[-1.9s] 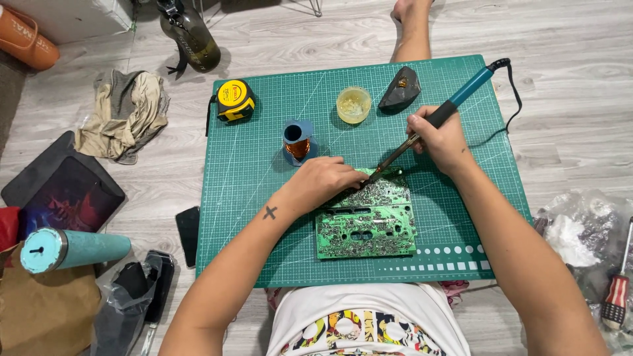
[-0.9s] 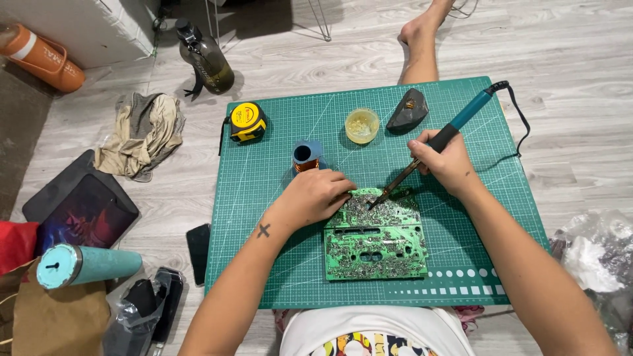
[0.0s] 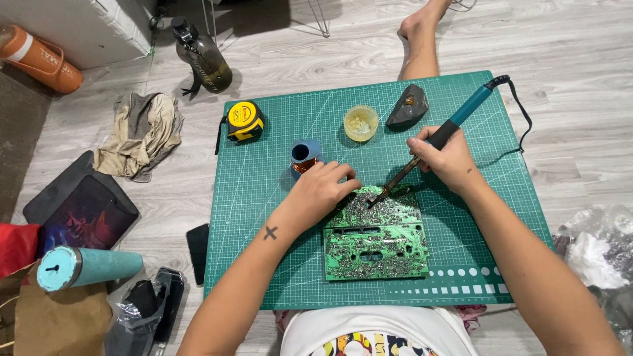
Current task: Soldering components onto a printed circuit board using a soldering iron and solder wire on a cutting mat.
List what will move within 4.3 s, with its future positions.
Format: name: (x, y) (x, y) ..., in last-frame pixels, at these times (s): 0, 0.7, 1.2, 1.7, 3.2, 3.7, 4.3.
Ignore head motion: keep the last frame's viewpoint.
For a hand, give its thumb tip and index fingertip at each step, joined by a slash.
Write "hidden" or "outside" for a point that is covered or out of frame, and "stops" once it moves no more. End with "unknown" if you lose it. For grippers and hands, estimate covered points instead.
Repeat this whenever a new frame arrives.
left hand: (349, 179)/(355, 186) (354, 182)/(356, 189) (352, 189)/(358, 196) (358, 206)/(360, 205) (341, 187)/(344, 189) (350, 190)/(356, 194) (355, 205)/(357, 205)
right hand: (409, 139)/(414, 152) (408, 139)/(412, 151) (427, 127)/(427, 141) (422, 130)/(424, 145) (430, 124)/(430, 138) stops

